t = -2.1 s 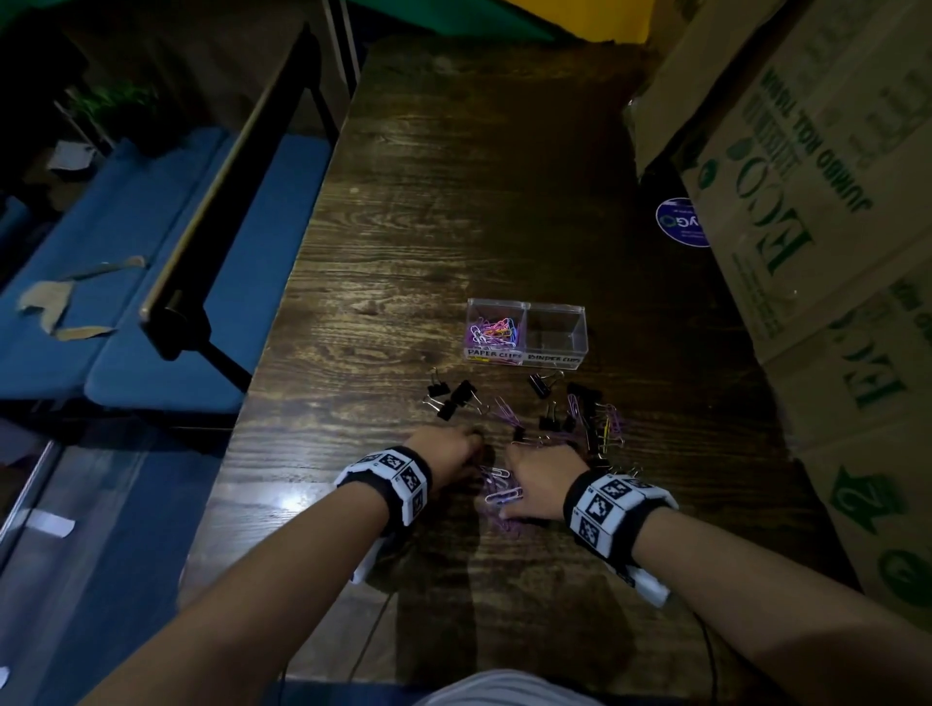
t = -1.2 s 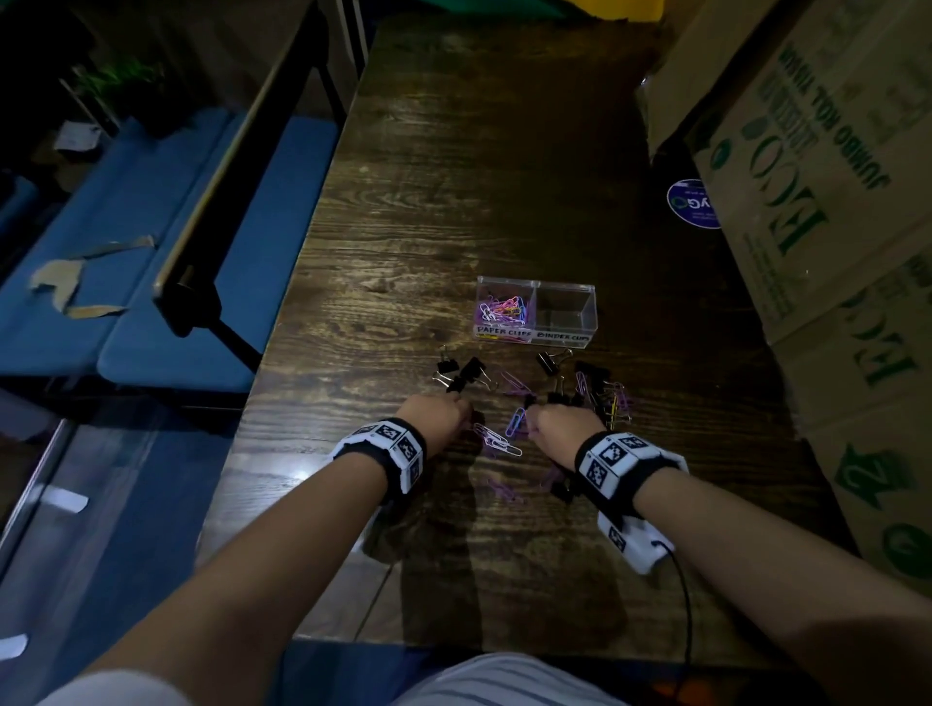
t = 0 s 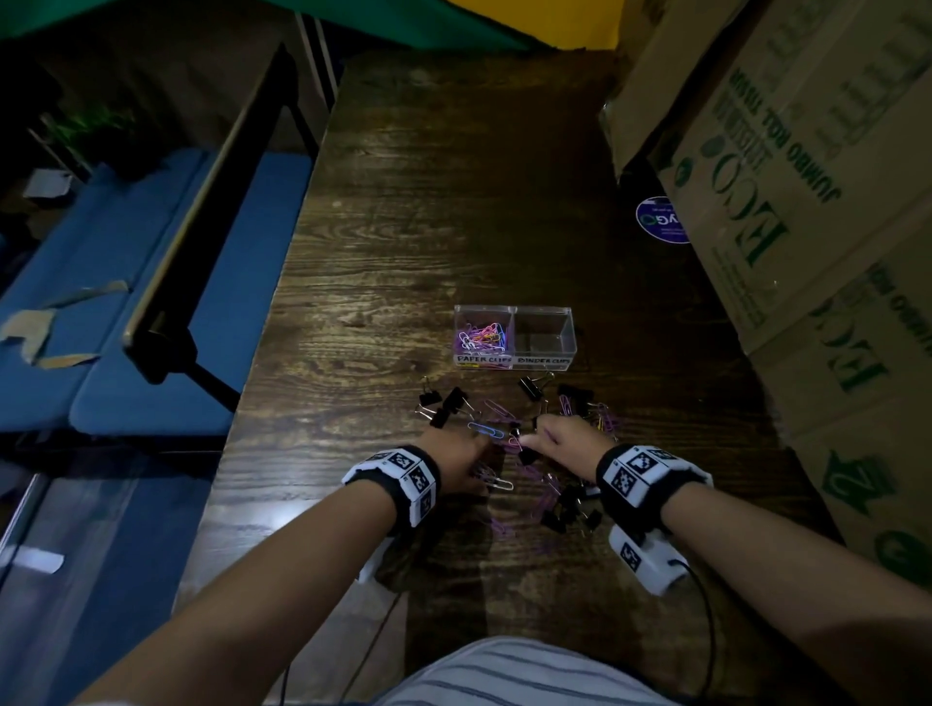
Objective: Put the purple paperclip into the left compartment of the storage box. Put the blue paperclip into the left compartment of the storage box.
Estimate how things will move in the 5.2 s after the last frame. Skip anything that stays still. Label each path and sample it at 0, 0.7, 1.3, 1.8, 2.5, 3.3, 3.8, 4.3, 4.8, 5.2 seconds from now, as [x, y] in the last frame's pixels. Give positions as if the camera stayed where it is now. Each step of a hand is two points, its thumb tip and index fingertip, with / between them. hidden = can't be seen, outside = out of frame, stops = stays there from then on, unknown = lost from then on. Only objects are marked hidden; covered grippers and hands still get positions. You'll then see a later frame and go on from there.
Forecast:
purple paperclip: [502, 528] [502, 528] [502, 528] [502, 528] [502, 528] [481, 509] [478, 407] [474, 316] hidden hidden
white paperclip: [498, 483] [498, 483] [481, 489] [483, 484] [443, 483] hidden hidden hidden hidden hidden
left hand: [485, 485]/[486, 435] [476, 449]/[469, 436] [474, 461]/[441, 465] [483, 472]/[453, 451] [443, 443]/[435, 439] [448, 476]/[439, 470] [437, 382]/[421, 391] [464, 312]/[449, 320] [507, 340]/[504, 322] [509, 406]/[513, 384]
right hand: [520, 437]/[549, 447] [544, 604]/[568, 558] [554, 505]/[542, 492] [541, 503]/[534, 489] [534, 462]/[540, 469] [485, 527]/[494, 522] [497, 339]/[499, 347] [477, 329]/[473, 324] [588, 396]/[600, 401] [592, 424]/[614, 428]

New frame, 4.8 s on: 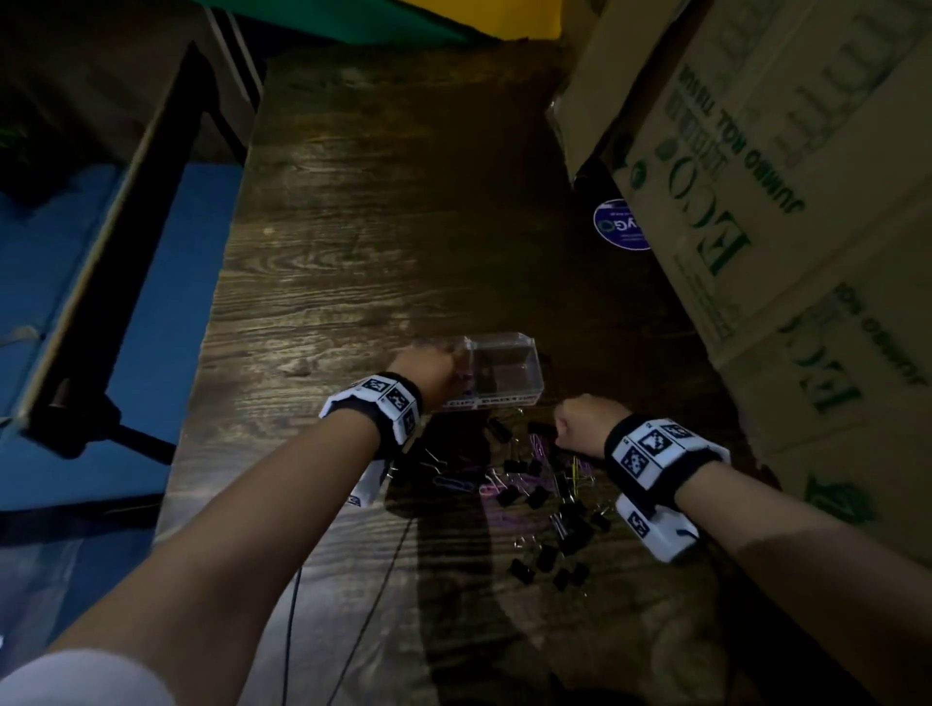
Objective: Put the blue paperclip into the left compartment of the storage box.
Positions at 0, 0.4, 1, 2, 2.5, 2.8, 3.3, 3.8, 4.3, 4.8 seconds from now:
left hand: [468, 381]/[463, 357] [476, 455]/[479, 427] [458, 442]/[465, 420] [490, 484]/[485, 451] [445, 443]/[439, 431] [458, 496]/[457, 469] [451, 493]/[448, 462] [445, 480]/[444, 460] [438, 495]/[435, 471] [445, 474]/[440, 452]
right hand: [559, 435]/[572, 444] [565, 465]/[589, 469] [528, 454]/[526, 461] [511, 478]/[512, 468] [543, 454]/[547, 451] [518, 474]/[513, 458] [518, 485]/[522, 484] [536, 441]/[526, 453] [507, 445]/[512, 447] [493, 452]/[501, 456]

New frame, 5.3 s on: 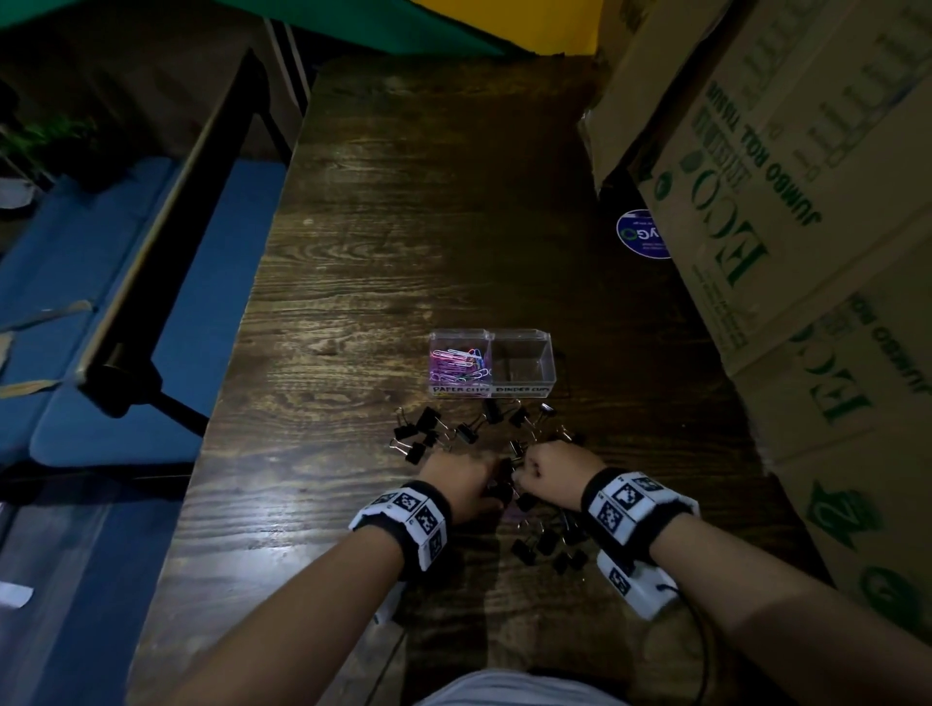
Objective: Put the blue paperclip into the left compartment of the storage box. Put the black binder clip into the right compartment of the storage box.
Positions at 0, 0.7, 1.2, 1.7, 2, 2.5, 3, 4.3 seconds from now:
left hand: [500, 496]/[490, 459] [478, 460]/[480, 448] [489, 490]/[487, 463] [467, 481]/[467, 469] [458, 485]/[443, 483] [421, 412]/[406, 419] [409, 367]/[390, 374] [439, 452]/[452, 422]
right hand: [514, 475]/[533, 482] [537, 460]/[519, 448] [513, 510]/[526, 510] [548, 461]/[550, 463] [593, 471]/[591, 477] [532, 420]/[536, 436] [460, 354]/[431, 337] [565, 468]/[558, 450]

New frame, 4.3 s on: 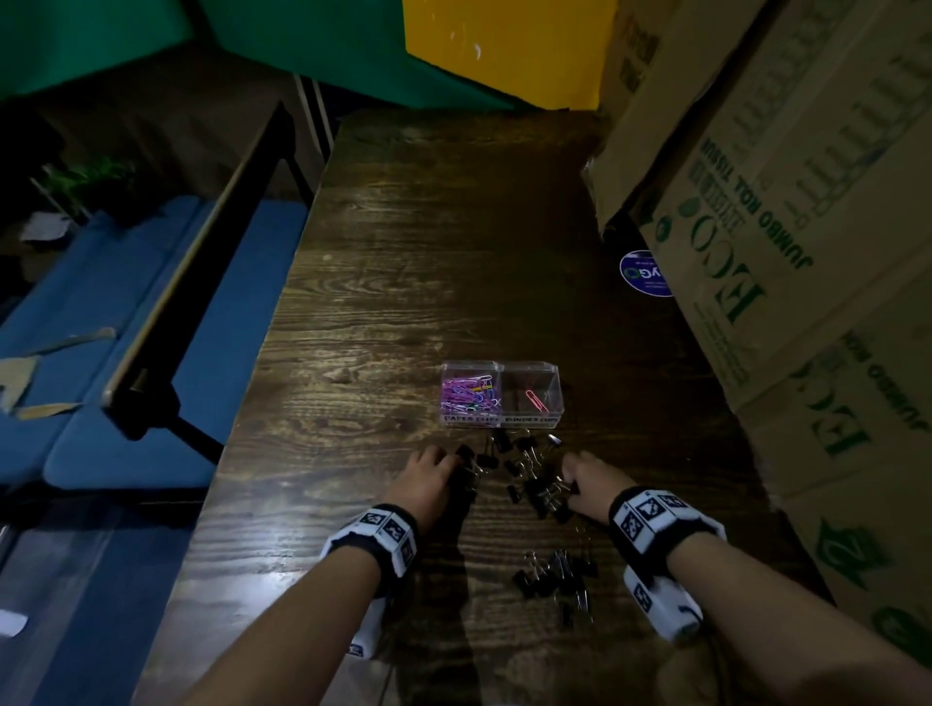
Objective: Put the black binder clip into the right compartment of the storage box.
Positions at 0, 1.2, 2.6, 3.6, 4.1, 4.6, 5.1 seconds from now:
left hand: [448, 481]/[460, 451] [542, 386]/[539, 376] [468, 502]/[471, 464] [444, 478]/[443, 442] [472, 493]/[458, 464] [478, 454]/[475, 450] [498, 486]/[484, 447]
right hand: [572, 499]/[565, 481] [563, 471]/[558, 458] [590, 502]/[595, 491] [555, 484]/[550, 457] [551, 482]/[558, 476] [551, 464]/[552, 475] [521, 494]/[535, 482]

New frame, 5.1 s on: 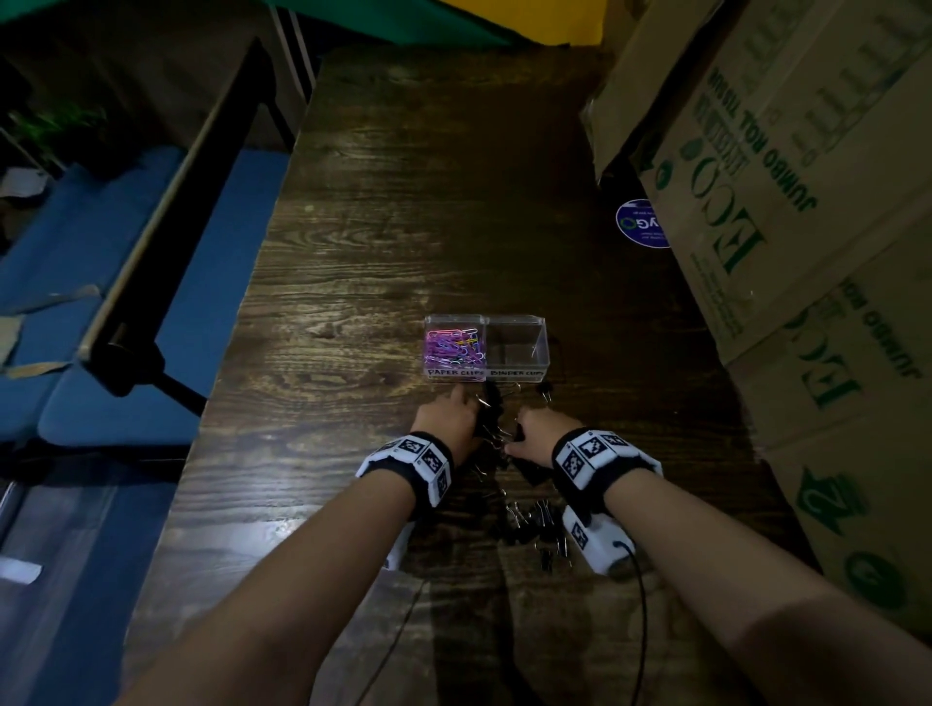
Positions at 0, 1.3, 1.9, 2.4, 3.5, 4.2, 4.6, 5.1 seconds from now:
black binder clip: [491, 393] hidden [505, 353] [505, 353] hidden hidden hidden hidden
left hand: [482, 437]/[469, 400] [523, 344]/[545, 323] [500, 433]/[517, 399] [484, 441]/[500, 410] [463, 459]/[455, 442] [466, 463]/[472, 437] [466, 455]/[456, 442] [476, 464]/[463, 466]
right hand: [504, 445]/[520, 435] [567, 388]/[568, 379] [556, 409]/[558, 396] [570, 465]/[576, 453] [551, 473]/[541, 448] [544, 467]/[544, 446] [560, 460]/[555, 444] [574, 465]/[608, 471]

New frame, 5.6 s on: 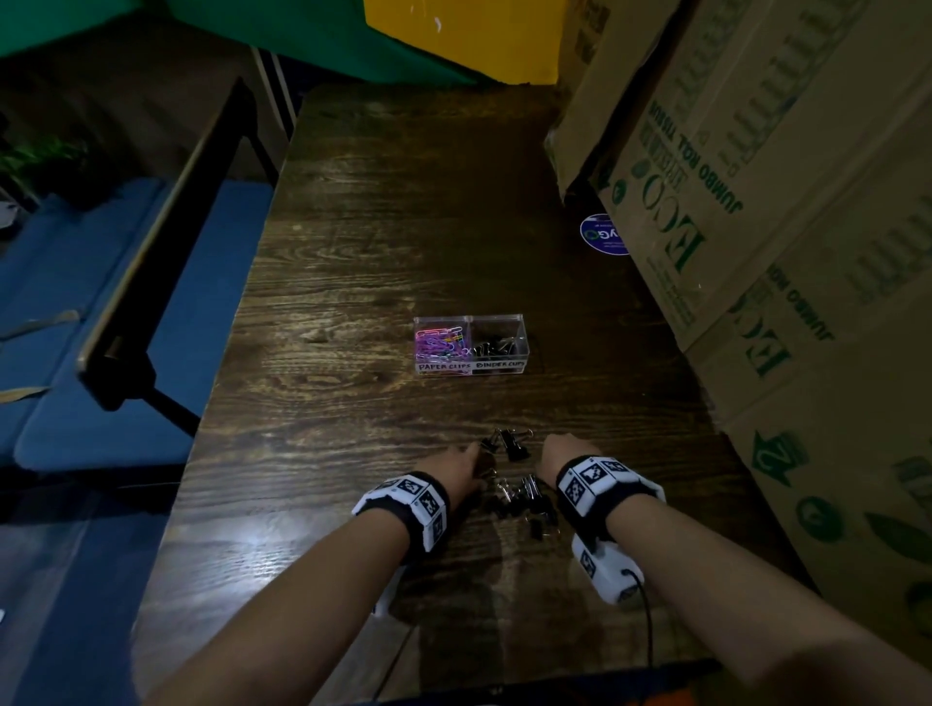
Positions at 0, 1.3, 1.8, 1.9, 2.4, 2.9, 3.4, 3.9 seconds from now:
black binder clip: [515, 448] [515, 448] [511, 440] [510, 439] [524, 431] [529, 437] [534, 443] hidden
left hand: [484, 482]/[476, 449] [503, 336]/[508, 331] [505, 414]/[508, 396] [494, 447]/[503, 413] [474, 438]/[483, 414] [506, 491]/[490, 459] [491, 497]/[482, 461] [478, 488]/[481, 455]
right hand: [547, 467]/[555, 478] [529, 362]/[529, 370] [514, 446]/[507, 423] [517, 444]/[512, 428] [534, 435]/[522, 421] [518, 429]/[545, 429] [526, 447]/[535, 431] [526, 500]/[562, 500]

